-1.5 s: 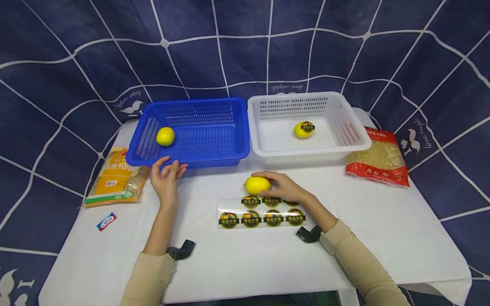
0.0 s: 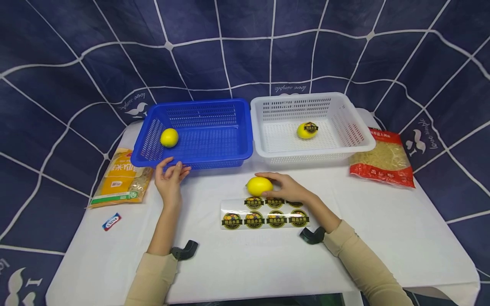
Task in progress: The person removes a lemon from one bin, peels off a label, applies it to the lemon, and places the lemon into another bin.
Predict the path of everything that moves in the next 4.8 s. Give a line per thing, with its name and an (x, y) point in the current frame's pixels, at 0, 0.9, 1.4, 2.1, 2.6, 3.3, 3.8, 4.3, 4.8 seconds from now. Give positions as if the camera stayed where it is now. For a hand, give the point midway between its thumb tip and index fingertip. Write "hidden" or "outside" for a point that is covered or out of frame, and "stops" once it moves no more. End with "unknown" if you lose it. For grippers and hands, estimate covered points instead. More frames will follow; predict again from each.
round black and gold label: (254, 202) (254, 202) (254, 202) (257, 207) (257, 203) (256, 200) (256, 200) (258, 195) (270, 180)
left hand: (170, 161) (206, 178) (230, 205) (231, 206) (232, 199) (231, 196) (231, 196) (230, 199) (223, 201)
right hand: (258, 186) (283, 194) (285, 206) (280, 208) (279, 206) (257, 196) (255, 197) (259, 195) (275, 178)

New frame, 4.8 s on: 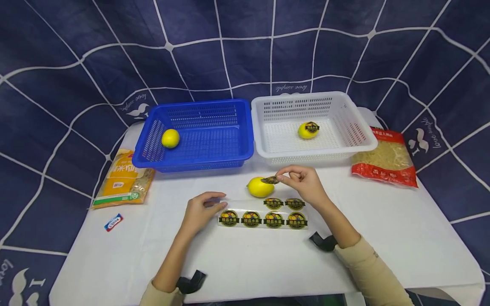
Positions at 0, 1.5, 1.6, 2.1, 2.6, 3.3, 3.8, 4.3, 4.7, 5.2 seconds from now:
round black and gold label: (270, 180) (265, 186) stops
left hand: (224, 202) (258, 187) (258, 187) (259, 189) (259, 189) (259, 188) (258, 188) (256, 187) (255, 187) (256, 181)
right hand: (275, 179) (267, 182) (267, 182) (264, 182) (262, 183) (262, 183) (261, 186) stops

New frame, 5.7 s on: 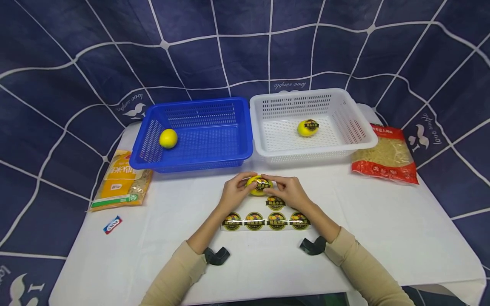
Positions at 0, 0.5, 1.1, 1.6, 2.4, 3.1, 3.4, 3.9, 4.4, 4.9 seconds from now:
right hand: (261, 185) (261, 184) (261, 183) (261, 182) (264, 184) (264, 182) (263, 180) (262, 181) (262, 180) (270, 174)

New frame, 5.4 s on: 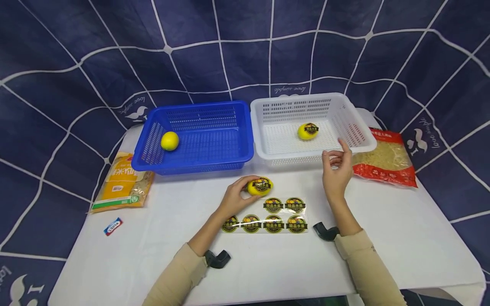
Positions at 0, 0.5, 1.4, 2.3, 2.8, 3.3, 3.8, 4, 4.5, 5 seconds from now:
yellow lemon: (260, 186) (259, 186) (275, 134) (292, 105) (293, 110) (290, 124) (293, 129) (298, 128) stops
round black and gold label: (261, 184) (262, 184) (277, 134) (295, 102) (297, 107) (293, 122) (295, 126) (301, 124) stops
left hand: (257, 189) (258, 188) (272, 135) (291, 101) (294, 108) (289, 123) (292, 128) (296, 127) (298, 123) (292, 110)
right hand: (330, 146) (345, 146) (339, 146) stops

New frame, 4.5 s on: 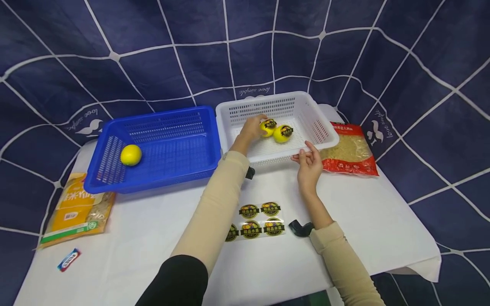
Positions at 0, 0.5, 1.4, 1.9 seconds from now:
left hand: (265, 124) (256, 112) (102, 186) (114, 181)
right hand: (303, 146) (302, 145) (287, 150) (181, 101)

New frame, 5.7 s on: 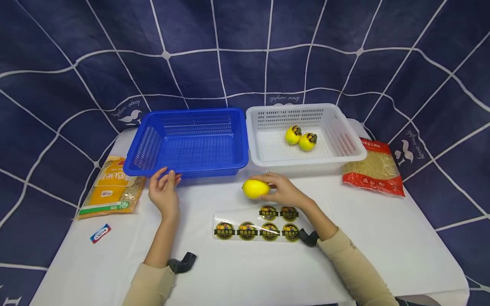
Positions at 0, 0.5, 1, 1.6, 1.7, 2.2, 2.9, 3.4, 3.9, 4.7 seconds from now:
left hand: (163, 170) (163, 170) (163, 170) (163, 170) (164, 170) (164, 170) (164, 170) (164, 170) (173, 178) (233, 213)
right hand: (251, 190) (252, 194) (254, 194) (254, 192) (254, 191) (254, 193) (255, 191) (255, 190) (269, 194) (274, 211)

